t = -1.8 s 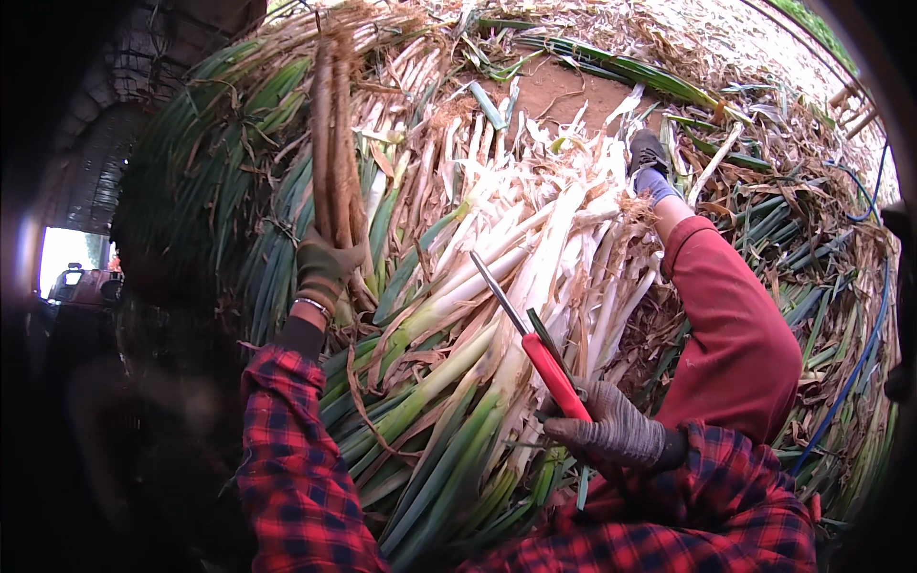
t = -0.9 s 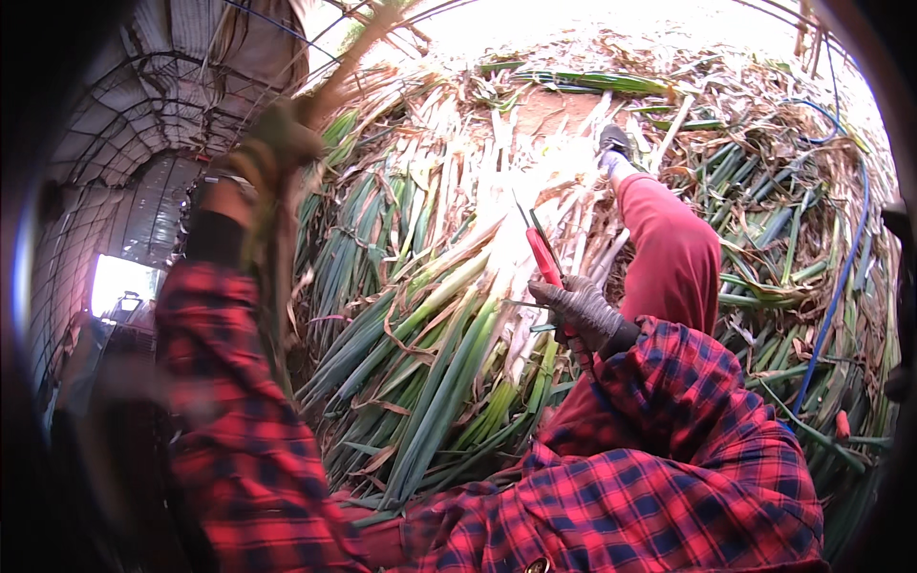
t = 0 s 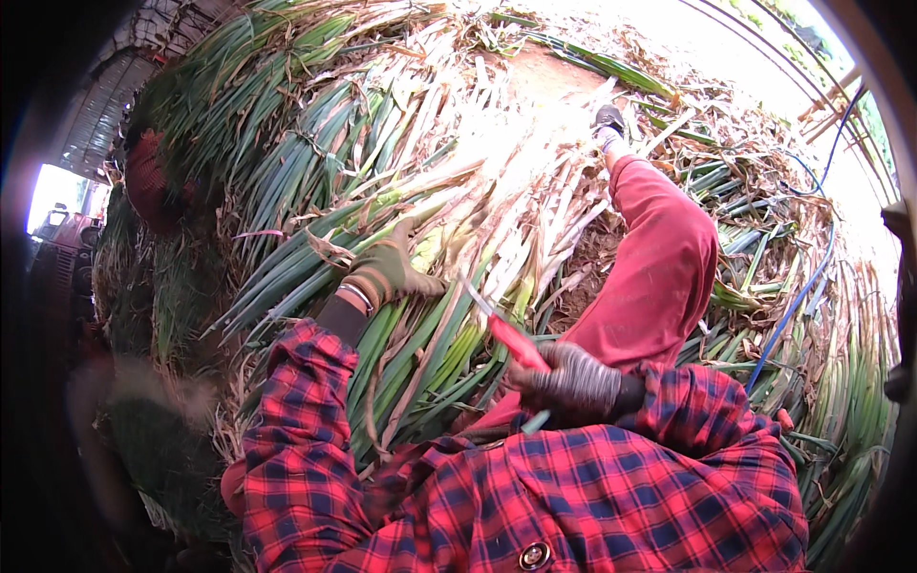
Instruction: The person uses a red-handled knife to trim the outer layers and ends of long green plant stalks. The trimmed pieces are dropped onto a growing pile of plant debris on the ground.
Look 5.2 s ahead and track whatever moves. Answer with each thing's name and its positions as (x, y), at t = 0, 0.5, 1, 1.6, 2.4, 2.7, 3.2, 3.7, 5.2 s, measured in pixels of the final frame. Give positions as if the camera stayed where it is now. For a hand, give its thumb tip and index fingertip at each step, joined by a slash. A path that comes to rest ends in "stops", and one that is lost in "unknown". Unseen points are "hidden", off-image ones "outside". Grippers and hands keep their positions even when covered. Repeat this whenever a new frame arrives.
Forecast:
red-handled air gun tool: (510, 337) (534, 273) (545, 260) (556, 190) (561, 173) (538, 207) (498, 253) (504, 236) (543, 138)
left hand: (442, 287)/(420, 214) (445, 297)/(427, 213) (445, 301)/(425, 219) (444, 300)/(425, 220) (444, 300)/(423, 221) (433, 275)/(409, 228) (424, 272)/(404, 239) (425, 278)/(404, 239) (427, 286)/(410, 238)
right hand: (513, 368)/(521, 375) (525, 302)/(532, 315) (534, 277)/(544, 297) (546, 201)/(554, 228) (547, 181)/(556, 202) (526, 227)/(533, 251) (493, 282)/(503, 299) (498, 250)/(510, 266) (530, 144)/(540, 169)

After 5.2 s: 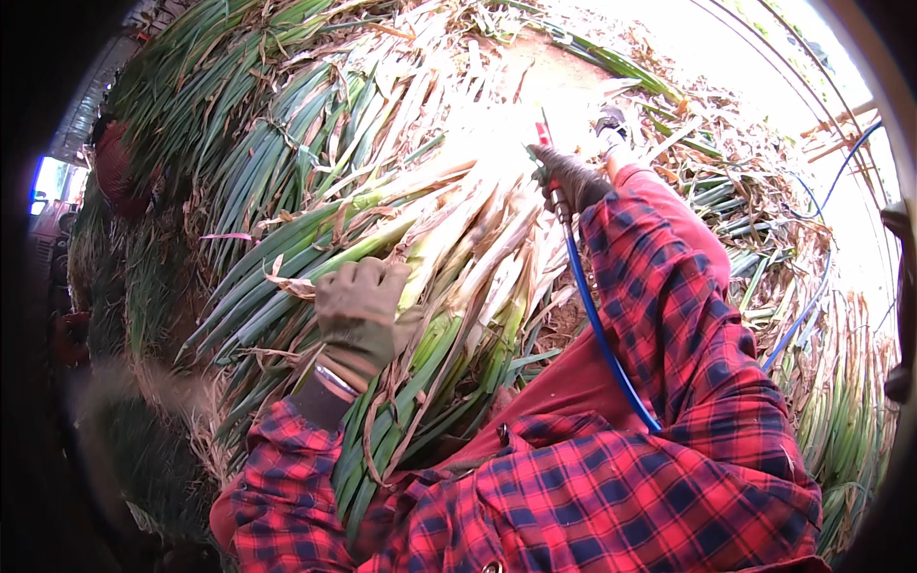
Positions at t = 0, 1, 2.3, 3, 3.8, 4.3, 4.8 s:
red-handled air gun tool: (546, 143) (497, 226) (518, 236) (525, 221) (554, 209) (578, 224) (481, 319)
bunch of long green onions: (413, 284) (397, 224) (397, 224) (397, 224) (397, 224) hidden hidden
bunch of long green onions: hidden hidden (389, 150) (350, 124) (174, 17) (380, 194) (378, 269)
left hand: (410, 316)/(391, 262) (349, 184)/(345, 183) (413, 159)/(380, 148) (381, 136)/(357, 117) unknown
right hand: (530, 149)/(539, 179) (502, 267)/(507, 283) (512, 258)/(504, 273) (527, 260)/(528, 271) (553, 243)/(550, 267) (566, 253)/(559, 275) (499, 331)/(511, 348)

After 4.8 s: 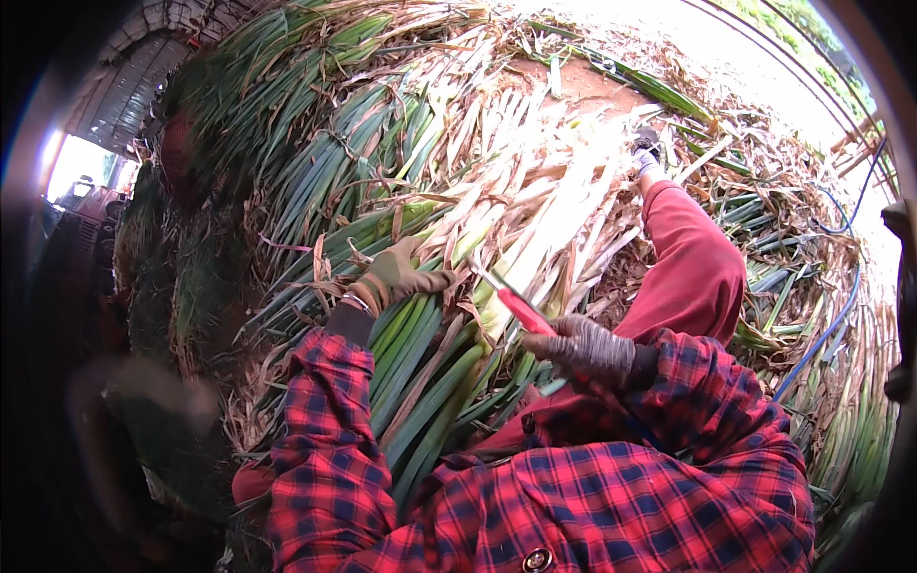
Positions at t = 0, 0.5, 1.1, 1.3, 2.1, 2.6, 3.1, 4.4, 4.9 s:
red-handled air gun tool: (521, 311) (536, 278) (545, 230) (545, 220) (573, 214) (562, 163) (562, 166) (495, 325) (511, 298)
bunch of long green onions: (434, 265) (438, 270) (451, 264) (456, 261) (466, 266) (456, 277) (453, 275) (407, 281) (410, 267)
left hand: (455, 278)/(432, 240) (457, 274)/(438, 228) (456, 273)/(447, 244) (454, 270)/(448, 245) (462, 291)/(452, 257) (459, 301)/(446, 272) (460, 295)/(445, 264) (459, 339)/(440, 309) (420, 285)/(417, 280)
right hand: (536, 321)/(547, 341) (538, 315)/(552, 336) (544, 251)/(559, 275) (545, 238)/(561, 264) (567, 234)/(577, 261) (557, 171)/(571, 204) (559, 174)/(571, 203) (507, 345)/(526, 365) (517, 326)/(531, 345)

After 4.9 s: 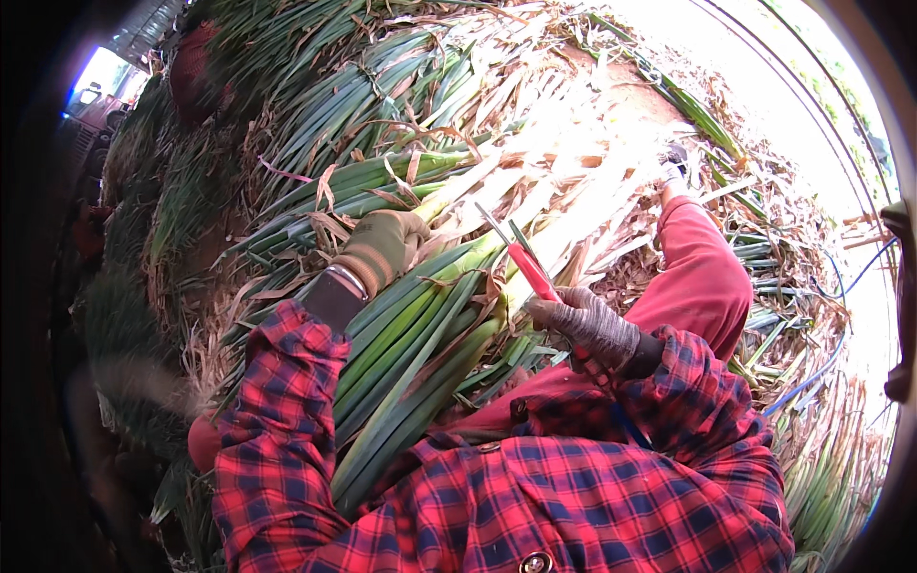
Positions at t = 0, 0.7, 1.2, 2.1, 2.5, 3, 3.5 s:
red-handled air gun tool: (530, 272) (513, 237) (531, 193) (522, 148) (499, 125) (499, 118) (532, 149)
bunch of long green onions: (418, 219) (409, 229) (413, 223) (398, 206) (396, 206) (392, 209) (413, 197)
left hand: (426, 240)/(422, 235) (408, 243)/(402, 215) (406, 246)/(404, 218) (384, 218)/(403, 190) (371, 219)/(396, 194) (378, 220)/(398, 196) (442, 239)/(439, 226)
right hand: (533, 303)/(539, 325) (508, 263)/(516, 292) (526, 212)/(540, 238) (524, 159)/(545, 191) (501, 128)/(525, 153) (501, 129)/(519, 142) (535, 163)/(555, 195)

